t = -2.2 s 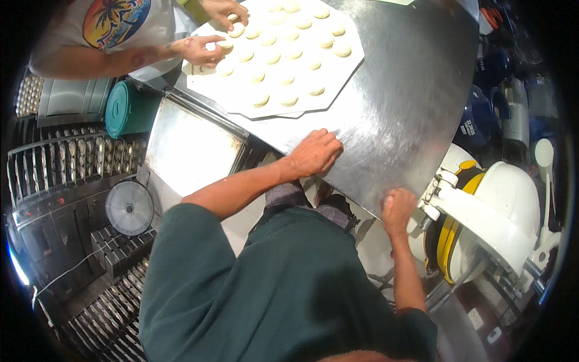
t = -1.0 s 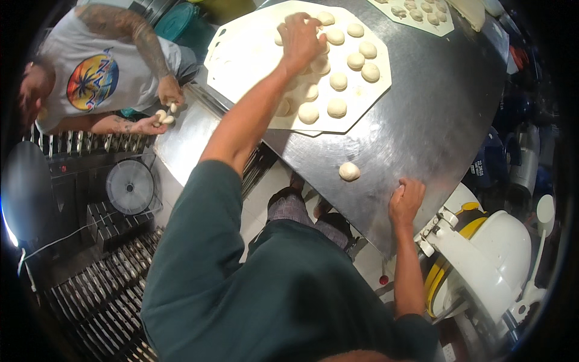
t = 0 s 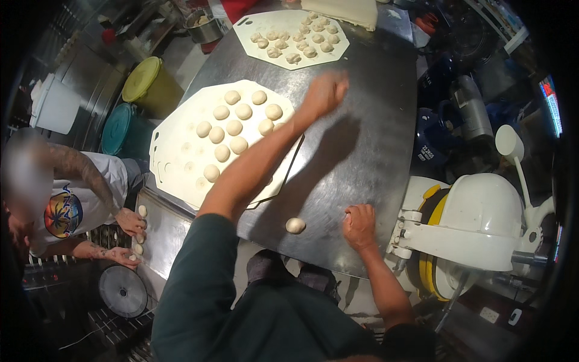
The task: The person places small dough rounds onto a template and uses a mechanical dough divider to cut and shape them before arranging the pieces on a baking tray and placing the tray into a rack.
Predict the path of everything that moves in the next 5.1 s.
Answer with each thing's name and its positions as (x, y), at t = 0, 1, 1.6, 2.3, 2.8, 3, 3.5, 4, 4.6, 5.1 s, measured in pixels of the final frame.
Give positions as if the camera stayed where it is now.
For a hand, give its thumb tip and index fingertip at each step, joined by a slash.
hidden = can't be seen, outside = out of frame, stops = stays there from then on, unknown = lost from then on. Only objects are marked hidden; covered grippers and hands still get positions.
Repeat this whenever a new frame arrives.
small round dough ball: (348, 216) hidden (339, 206) hidden hidden hidden hidden (340, 227) (331, 205) (338, 229)
left hand: (346, 92)/(342, 88) (314, 224)/(314, 219) (317, 213)/(319, 207) (302, 225)/(306, 216) (309, 219)/(312, 211) (301, 212)/(304, 205) (292, 217)/(296, 208) (303, 229)/(302, 203) (316, 198)/(314, 185) (318, 197)/(308, 187)
right hand: (349, 217)/(348, 211) (347, 214)/(346, 207) (340, 209)/(339, 205) (344, 245)/(343, 241) (340, 233)/(339, 230) (351, 224)/(350, 220) (351, 230)/(351, 225) (336, 233)/(342, 214) (324, 203)/(330, 194) (338, 227)/(339, 218)

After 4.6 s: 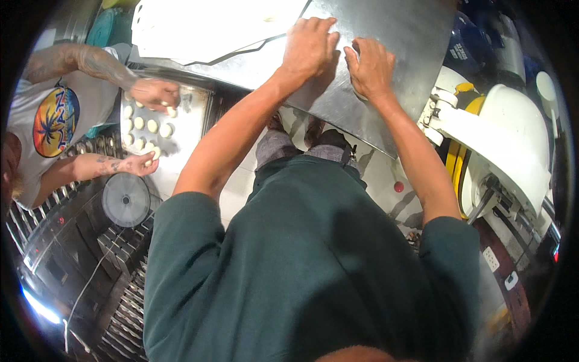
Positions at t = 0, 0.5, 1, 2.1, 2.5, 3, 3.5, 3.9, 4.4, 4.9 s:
small round dough ball: hidden hidden (263, 58) (205, 37) stops
small round dough ball: (356, 54) (363, 84) (294, 21) (234, 14) stops
small round dough ball: outside outside outside (371, 36) (369, 41) (367, 46) (366, 52) hidden hidden hidden
left hand: (338, 41)/(336, 27) (340, 40)/(327, 31) (275, 63)/(265, 49) (320, 72)/(315, 62) (340, 77)/(339, 69) (342, 70)/(347, 59) (342, 65)/(345, 57) (337, 55)/(338, 48) (326, 55)/(330, 45) (319, 59)/(323, 49)
right hand: (347, 50)/(355, 43) (363, 81)/(364, 72) (295, 23)/(304, 14) (363, 34)/(365, 22) (367, 66)/(370, 62) (365, 63)/(365, 60) (366, 56)/(365, 53) (367, 50)/(367, 46) (365, 51)/(364, 46) (364, 62)/(363, 57)

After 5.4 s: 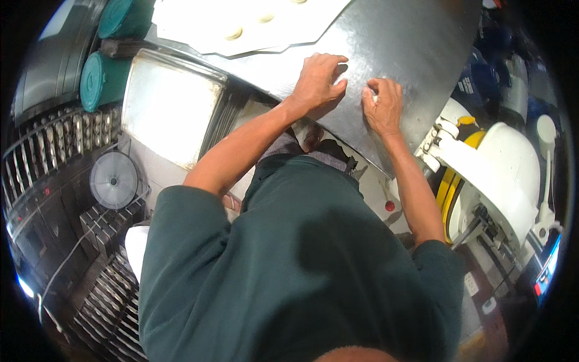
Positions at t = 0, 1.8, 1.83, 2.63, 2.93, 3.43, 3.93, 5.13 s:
small round dough ball: hidden (240, 11) (231, 12) outside outside hidden hidden hidden
small round dough ball: (373, 94) outside outside hidden hidden outside stops
left hand: (340, 83)/(342, 63) (236, 9)/(231, 9) (227, 7)/(223, 7) outside outside (384, 86)/(387, 55) (379, 93)/(388, 66) (376, 91)/(385, 62)
right hand: (374, 91)/(375, 87) outside outside (388, 66)/(407, 55) (388, 65)/(406, 55) stops

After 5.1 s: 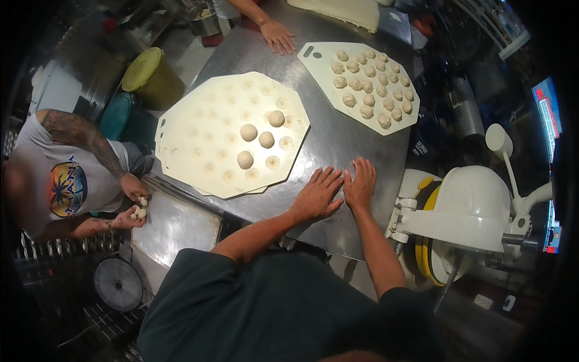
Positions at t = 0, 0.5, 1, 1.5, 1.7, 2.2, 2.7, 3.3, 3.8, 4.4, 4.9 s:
white octagonal plate with rough dough pieces: (366, 86) (366, 86) (366, 86) (366, 86) (366, 86) (366, 86) (364, 86) (365, 87) (373, 150) (357, 182) (358, 179)
left hand: (340, 201)/(342, 175) (341, 200)/(343, 175) (341, 186)/(343, 160) (333, 56)/(336, 30) (332, 121)/(337, 102) (309, 83)/(310, 76) (299, 68)/(307, 60) (300, 96)/(313, 87) (345, 222)/(348, 212) (318, 175)/(314, 158) (325, 197)/(302, 171)
right hand: (347, 172)/(355, 162) (348, 172)/(357, 162) (350, 171)/(358, 160) (348, 173)/(356, 162) (348, 174)/(356, 163) (348, 176)/(356, 165) (347, 177)/(355, 166) (343, 173)/(354, 162) (355, 203)/(346, 196) (371, 233)/(361, 226) (381, 238)/(374, 230)

